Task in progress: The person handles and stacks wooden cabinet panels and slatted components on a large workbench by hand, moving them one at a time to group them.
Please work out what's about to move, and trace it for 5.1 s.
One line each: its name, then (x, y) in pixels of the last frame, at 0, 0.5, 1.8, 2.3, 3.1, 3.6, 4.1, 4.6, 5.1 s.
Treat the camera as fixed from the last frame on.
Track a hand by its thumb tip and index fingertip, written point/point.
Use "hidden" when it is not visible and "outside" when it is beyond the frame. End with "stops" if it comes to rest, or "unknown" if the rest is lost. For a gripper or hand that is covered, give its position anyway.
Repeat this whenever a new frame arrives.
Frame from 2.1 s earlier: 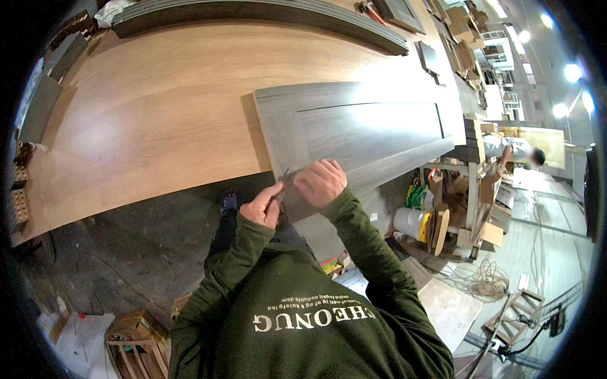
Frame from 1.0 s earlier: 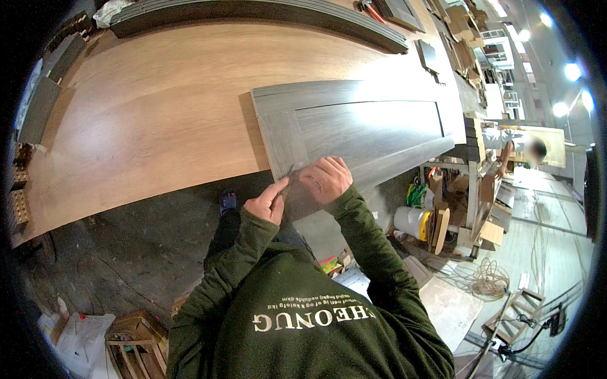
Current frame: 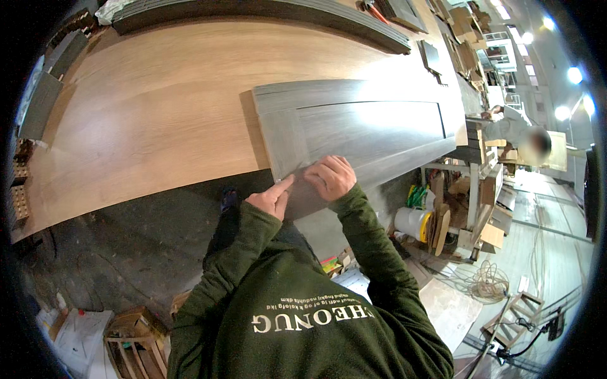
thin metal blade: (293, 174) (294, 174) (298, 173) (298, 173) (273, 176) (271, 190) (300, 186) (304, 181) (322, 180)
left hand: (286, 192)/(291, 177) (286, 193)/(288, 177) (290, 191)/(292, 176) (290, 191)/(293, 176) (274, 199)/(264, 175) (281, 210)/(267, 196) (316, 196)/(291, 188) (319, 188)/(294, 182) (332, 191)/(312, 181)
right hand: (309, 177)/(313, 173) (310, 176)/(314, 173) (314, 174)/(316, 171) (313, 175)/(315, 174) (304, 178)/(303, 174) (299, 178)/(295, 170) (293, 170)/(286, 161) stops

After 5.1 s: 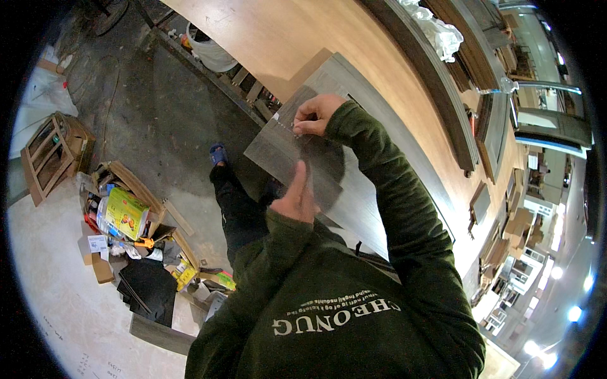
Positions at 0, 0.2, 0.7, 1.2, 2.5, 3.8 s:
thin metal blade: (308, 172) (321, 187) (277, 169) (289, 160) (309, 159) (250, 191)
left hand: (306, 191)/(300, 164) (314, 210)/(312, 183) (280, 191)/(267, 163) (291, 178)/(285, 152) (302, 182)/(297, 158) (243, 212)/(240, 189)
right hand: (297, 133)/(301, 125) (296, 123)/(298, 120) (305, 141)/(303, 128) (309, 141)/(309, 135) (315, 139)/(319, 135) (301, 144)/(302, 137)

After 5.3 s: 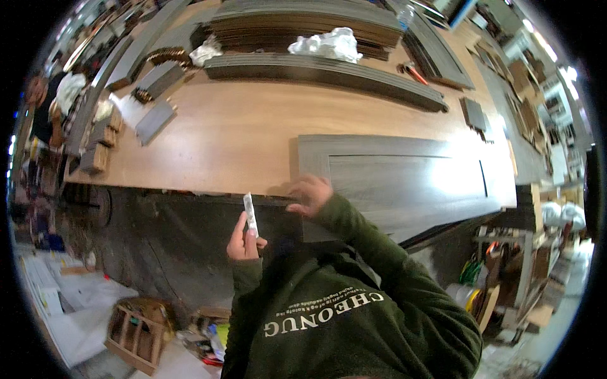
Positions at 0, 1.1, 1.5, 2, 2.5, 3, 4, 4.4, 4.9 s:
grey cabinet door: (403, 182) (396, 186) (398, 186) (399, 187) (401, 189) (407, 190) (399, 188) (411, 165) (413, 140)
thin metal blade: (250, 214) (235, 151) stops
left hand: (251, 230)/(243, 213) (297, 212)/(292, 207) (292, 211)/(289, 207) (290, 205)/(288, 198) (277, 210)/(276, 199) (316, 230)/(314, 203) (320, 236)/(321, 227) (309, 238)/(317, 231) (289, 233)/(296, 226)
right hand: (290, 209)/(295, 196) (394, 217)/(400, 218) (393, 218)/(398, 217) (390, 216)/(397, 216) (392, 215)/(399, 216) (393, 215)/(397, 216) (370, 239)/(394, 225) (387, 214)/(384, 184) (384, 131)/(380, 110)

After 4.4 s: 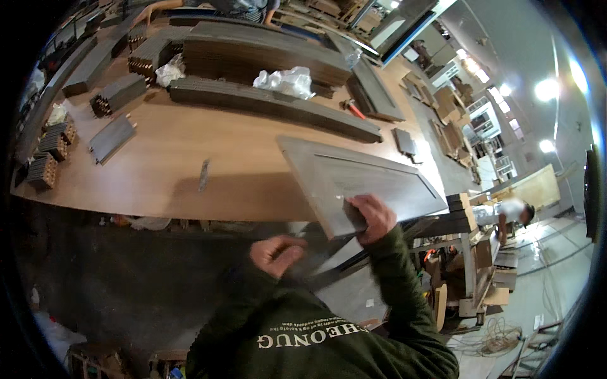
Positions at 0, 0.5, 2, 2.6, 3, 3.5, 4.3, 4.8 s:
grey cabinet door: (370, 185) (367, 167) (386, 180) (390, 169) (387, 142) (370, 142) (376, 149) (380, 145)
short grey rail with dowels: hidden hidden hidden hidden hidden (256, 138) (236, 160) (265, 161)
left hand: (297, 250)/(299, 244) (273, 249)/(277, 243) (315, 226)/(320, 210) (285, 161)/(288, 168) (293, 150)/(289, 146) (263, 148)/(249, 138) (240, 158)/(230, 148) (275, 159)/(260, 155)
right hand: (354, 225)/(352, 200) (346, 160)/(342, 143) (411, 232)/(403, 220) (359, 162)/(355, 144) (317, 128)/(326, 106) (306, 125)/(318, 101) (304, 134)/(318, 109) (315, 134)/(328, 114)

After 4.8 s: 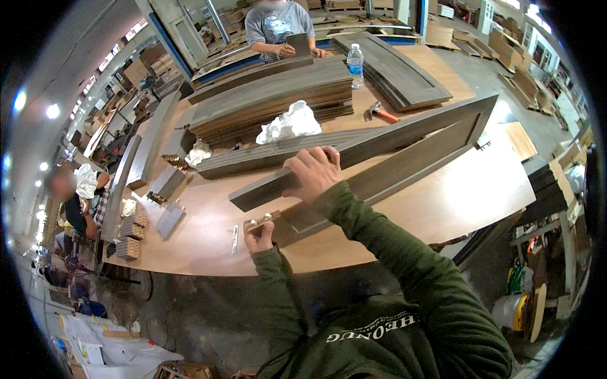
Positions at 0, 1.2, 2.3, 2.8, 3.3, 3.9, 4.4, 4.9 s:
grey cabinet door: (379, 171) (387, 169) (344, 197) (354, 182) (339, 185) (326, 214) (326, 182) (346, 176)
short grey rail with dowels: (263, 226) (259, 236) (299, 354) hidden hidden hidden hidden hidden
left hand: (268, 223)/(261, 220) (245, 238)/(240, 232) (294, 362)/(295, 359) (225, 287)/(231, 289) (182, 218)/(183, 218) (206, 178)/(197, 174) (191, 182)/(185, 180) (207, 182)/(200, 178)
right hand: (290, 191)/(292, 168) (289, 199)/(292, 173) (305, 189)/(314, 152) (296, 205)/(307, 175) (307, 208)/(324, 183) (316, 214)/(329, 189) (304, 205)/(309, 182) (313, 207)/(320, 185)

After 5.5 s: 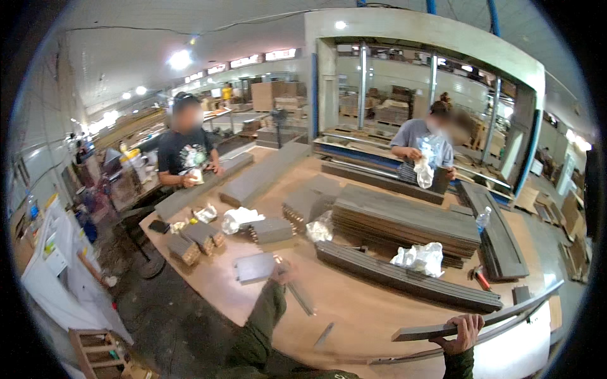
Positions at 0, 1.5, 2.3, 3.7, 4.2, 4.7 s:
short grey rail with dowels: (297, 292) (339, 351) (377, 348) (384, 344) (381, 350) (379, 347)
left hand: (289, 271)/(290, 262) (328, 347)/(312, 342) (389, 350)/(362, 342) (403, 347)/(377, 334) (399, 350)/(374, 333) (395, 348)/(372, 331)
right hand: (428, 339)/(454, 324) (426, 335)/(445, 316) (428, 332)/(445, 314) (435, 339)/(454, 320) (431, 345)/(450, 327) (468, 316)/(480, 300)

